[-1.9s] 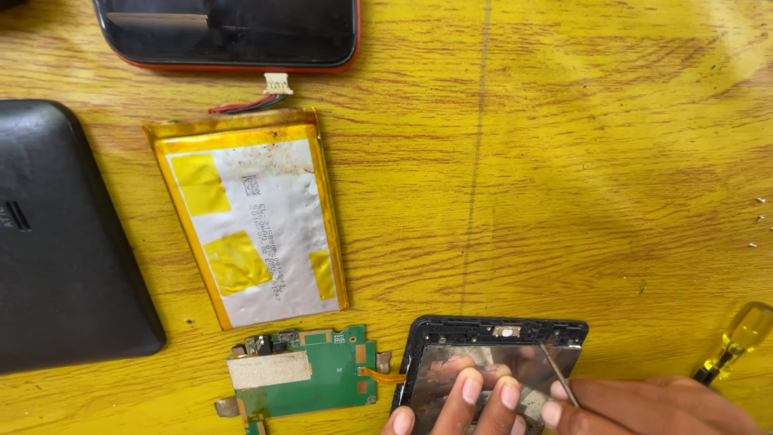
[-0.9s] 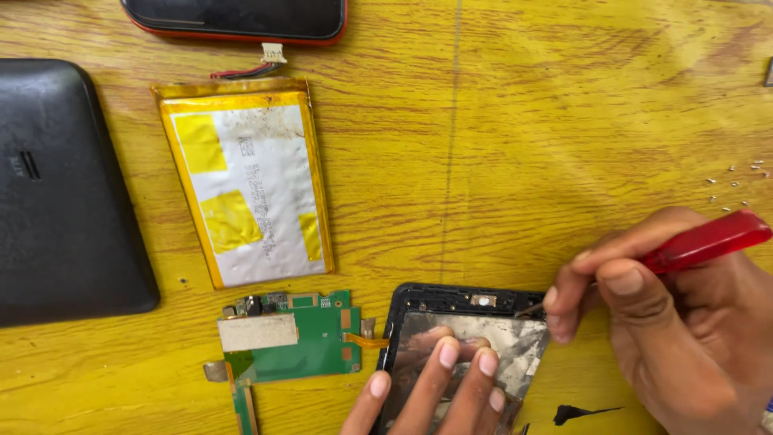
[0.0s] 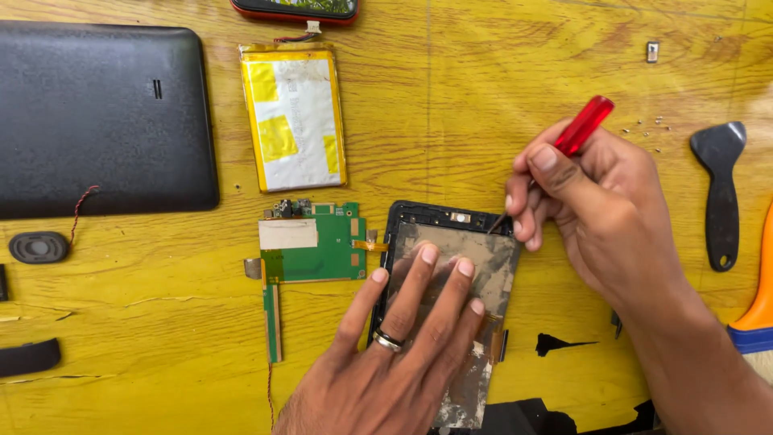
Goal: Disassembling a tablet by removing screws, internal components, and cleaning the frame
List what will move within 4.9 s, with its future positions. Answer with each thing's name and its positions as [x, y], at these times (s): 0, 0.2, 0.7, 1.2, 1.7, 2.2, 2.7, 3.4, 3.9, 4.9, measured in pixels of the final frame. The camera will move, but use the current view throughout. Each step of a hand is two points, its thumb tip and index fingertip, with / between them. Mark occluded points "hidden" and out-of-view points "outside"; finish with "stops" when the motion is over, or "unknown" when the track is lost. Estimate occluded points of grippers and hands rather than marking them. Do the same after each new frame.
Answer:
red-handled screwdriver: [568, 143] [569, 140] [571, 137] [666, 152] [554, 206] [556, 204] [546, 203] [545, 199] [539, 208] [574, 373]
silver metal-backed LCD panel: [444, 324] [449, 330] [451, 333] [463, 355] [464, 383] [473, 387] [469, 398] [476, 375] [497, 393] [478, 397]
black tablet frame with touch glass: [442, 320] [442, 320] [442, 320] [442, 320] [424, 323] [434, 329] [435, 341] [445, 341] [430, 333] [478, 395]
left hand: [459, 350]/[481, 296] [457, 359]/[487, 300] [406, 423]/[514, 323] [509, 371]/[545, 260] [526, 308]/[537, 254] [545, 297]/[553, 276] [549, 300]/[557, 284] [478, 373]/[546, 355] [526, 377]/[542, 381] [507, 380]/[530, 391]
right hand: [534, 158]/[520, 176] [537, 147]/[523, 170] [536, 140]/[525, 162] [625, 150]/[601, 169] [542, 237]/[532, 219] [545, 237]/[531, 221] [529, 230]/[527, 224] [541, 230]/[546, 233] [532, 244]/[522, 214] [549, 396]/[546, 374]

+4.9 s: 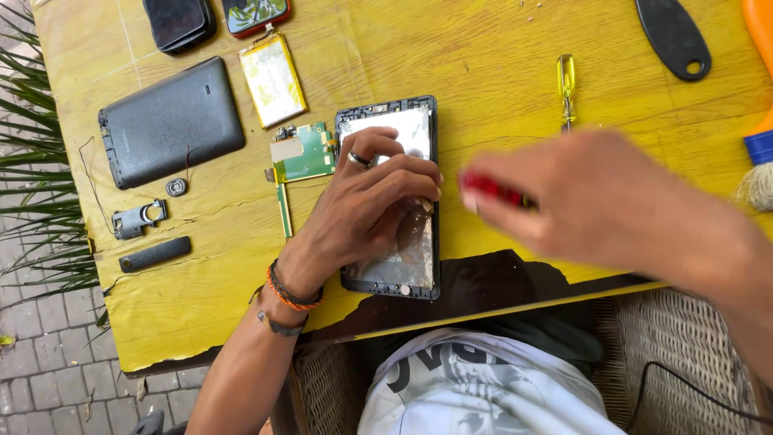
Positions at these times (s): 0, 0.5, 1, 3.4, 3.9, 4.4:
red-handled screwdriver: [498, 191] [469, 257] [472, 256] hidden hidden [560, 5]
silver metal-backed LCD panel: [389, 199] [390, 199] [394, 197] [213, 296] [229, 259] [230, 244]
black tablet frame with touch glass: [389, 198] [396, 197] [395, 199] [339, 248] stops
left hand: [410, 186]/[434, 194] [408, 182]/[431, 198] [407, 184]/[431, 201] [213, 343]/[212, 345] [233, 310]/[239, 302] [256, 318]/[250, 288]
right hand: [471, 208]/[483, 204] [476, 251]/[465, 236] [478, 251]/[458, 228] unknown

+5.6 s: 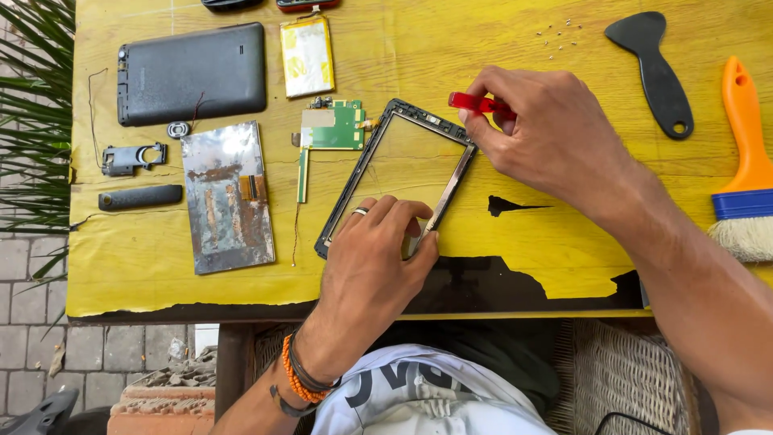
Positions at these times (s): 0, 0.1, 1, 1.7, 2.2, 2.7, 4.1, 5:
red-handled screwdriver: [481, 105] [478, 114] [469, 160] [464, 166] [452, 189] [455, 201] [468, 209] [458, 190]
black tablet frame with touch glass: [399, 187] [394, 188] [378, 192] [383, 185] [390, 176] [377, 182] [379, 184] [367, 190]
left hand: [430, 233]/[426, 219] [426, 236]/[424, 219] [392, 260]/[397, 225] [396, 256]/[414, 229] [404, 253]/[404, 227] [389, 266]/[393, 241] [387, 263]/[378, 258] [371, 262]/[365, 270]
right hand: [468, 115]/[476, 113] [460, 127]/[461, 119] [467, 175]/[453, 169] [463, 177]/[454, 175] [452, 196]/[445, 195] [457, 207]/[438, 205] [479, 198]/[440, 203] [451, 196]/[437, 189]

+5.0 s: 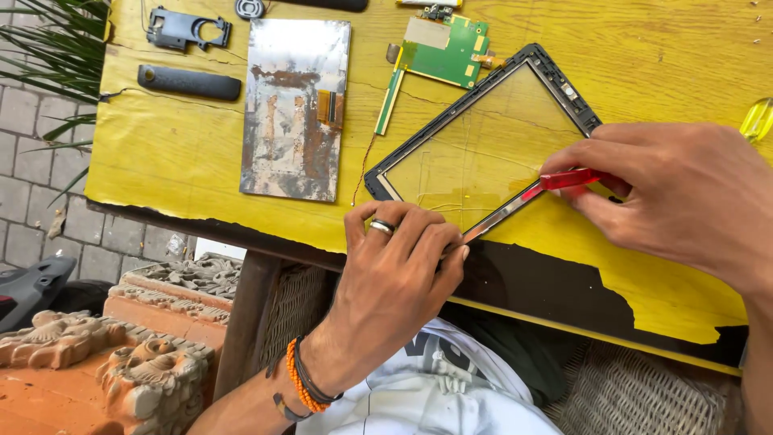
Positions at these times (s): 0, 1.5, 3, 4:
red-handled screwdriver: [577, 179] [505, 246] [512, 226] [539, 207]
black tablet frame with touch glass: [483, 151] [489, 161] [492, 145] [506, 128]
left hand: [462, 238]/[452, 246] [443, 270]/[416, 198] [459, 259]/[393, 180] [450, 259]/[407, 191]
right hand: [565, 183]/[551, 170] [507, 228]/[487, 224] [528, 193]/[502, 206] [580, 168]/[519, 193]

